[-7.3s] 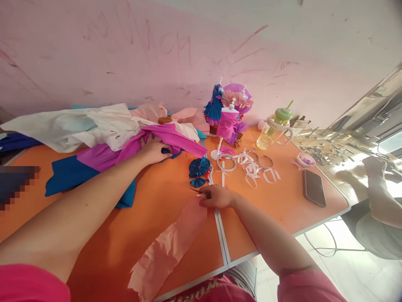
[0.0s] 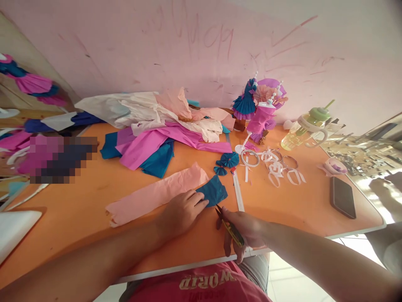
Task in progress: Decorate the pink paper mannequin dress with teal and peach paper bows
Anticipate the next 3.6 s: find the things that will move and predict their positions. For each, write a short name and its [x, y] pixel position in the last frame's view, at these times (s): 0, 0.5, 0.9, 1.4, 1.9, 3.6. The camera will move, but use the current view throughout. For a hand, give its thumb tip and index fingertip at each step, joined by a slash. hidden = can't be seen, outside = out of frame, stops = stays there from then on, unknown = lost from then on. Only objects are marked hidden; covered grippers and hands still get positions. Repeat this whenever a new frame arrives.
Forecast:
yellow-handled thread snips: [231, 228] [223, 226] [224, 231] [223, 230] [224, 232] hidden
teal paper piece: [210, 193] [211, 194] [211, 196] [211, 198] [191, 203] [193, 196]
small teal paper square: hidden hidden hidden hidden [214, 196] [200, 176]
right hand: [225, 206]/[218, 227] [216, 203]/[211, 219] [214, 206]/[213, 219] [214, 206]/[214, 223] [211, 205]/[213, 222] unknown

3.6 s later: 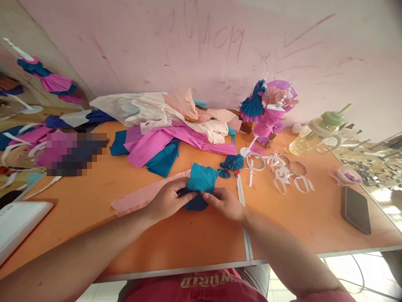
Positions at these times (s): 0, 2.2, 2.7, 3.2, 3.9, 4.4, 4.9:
yellow-handled thread snips: hidden [215, 194] [211, 197] [226, 173] [221, 186] stops
teal paper piece: [195, 199] hidden [206, 169] stops
small teal paper square: [203, 178] [226, 152] stops
long peach paper strip: [148, 195] [148, 195] [148, 195] [186, 199] [183, 200] [183, 199] hidden

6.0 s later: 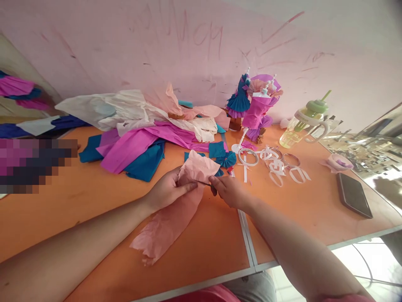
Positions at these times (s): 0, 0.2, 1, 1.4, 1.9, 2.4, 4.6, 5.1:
yellow-handled thread snips: [209, 185] [208, 187] [210, 190] [208, 194] [206, 185] [207, 186] [225, 201] [254, 221]
long peach paper strip: [176, 213] [176, 216] [175, 219] [174, 223] [175, 223] [187, 210] [172, 178] [165, 142]
small peach paper square: hidden hidden hidden hidden hidden [202, 170] [211, 183] [207, 187]
left hand: [199, 183]/[196, 175] [200, 184]/[197, 177] [199, 186]/[195, 183] [200, 187]/[203, 177] [195, 177]/[202, 171] [198, 184]/[200, 172] [166, 150]/[169, 144] unknown
right hand: [210, 176]/[216, 196] [210, 176]/[214, 196] [209, 177]/[214, 196] [209, 178]/[212, 197] [208, 179]/[209, 192] [204, 184]/[211, 194] [211, 198]/[223, 204] [234, 230]/[234, 214]

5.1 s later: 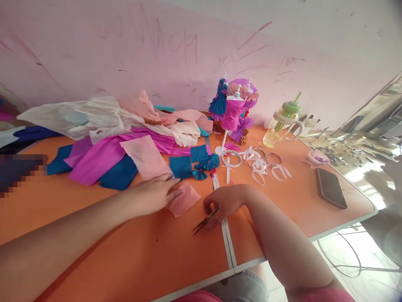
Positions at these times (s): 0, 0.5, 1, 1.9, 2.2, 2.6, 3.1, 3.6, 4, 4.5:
yellow-handled thread snips: [207, 220] [189, 210] [200, 190] [186, 218] stops
teal paper piece: [181, 167] [171, 164] [144, 158] stops
small peach paper square: [181, 191] [180, 194] [178, 193] [167, 197] [159, 211] stops
thin white tape roll: [231, 159] [231, 159] [231, 159] [217, 164] [186, 209] [175, 190] [172, 184] [175, 188] [174, 185] [176, 191]
right hand: [209, 232]/[212, 216] [200, 209]/[187, 193] [208, 195]/[214, 189] [225, 164]/[220, 164] [191, 196]/[182, 196] [183, 198]/[178, 194] [181, 200]/[170, 194] [182, 197]/[174, 196] [178, 197]/[175, 190] [180, 198]/[178, 193]

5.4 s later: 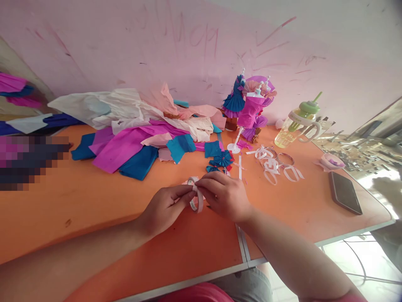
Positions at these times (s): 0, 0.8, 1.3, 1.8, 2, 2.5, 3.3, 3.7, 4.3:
yellow-handled thread snips: [219, 208] [219, 208] [219, 208] [219, 208] [219, 208] [219, 208] [222, 176] [197, 185] [200, 185]
thin white tape roll: [196, 195] [187, 186] [189, 188] [196, 182] [190, 190] [194, 190] [189, 182] [186, 180] [184, 176]
left hand: [196, 193]/[197, 204] [190, 201]/[197, 204] [183, 186]/[182, 193] [194, 194]/[193, 192] [192, 194]/[192, 187] [189, 185]/[193, 179] [181, 180]/[183, 162] [182, 184]/[175, 157] [187, 188]/[171, 155]
right hand: [201, 187]/[197, 184] [202, 188]/[198, 189] [200, 189]/[198, 189] [200, 187]/[198, 189] [198, 190]/[197, 191] [211, 174]/[202, 173] [220, 180]/[218, 175] [203, 185]/[206, 192] [199, 190]/[205, 189]

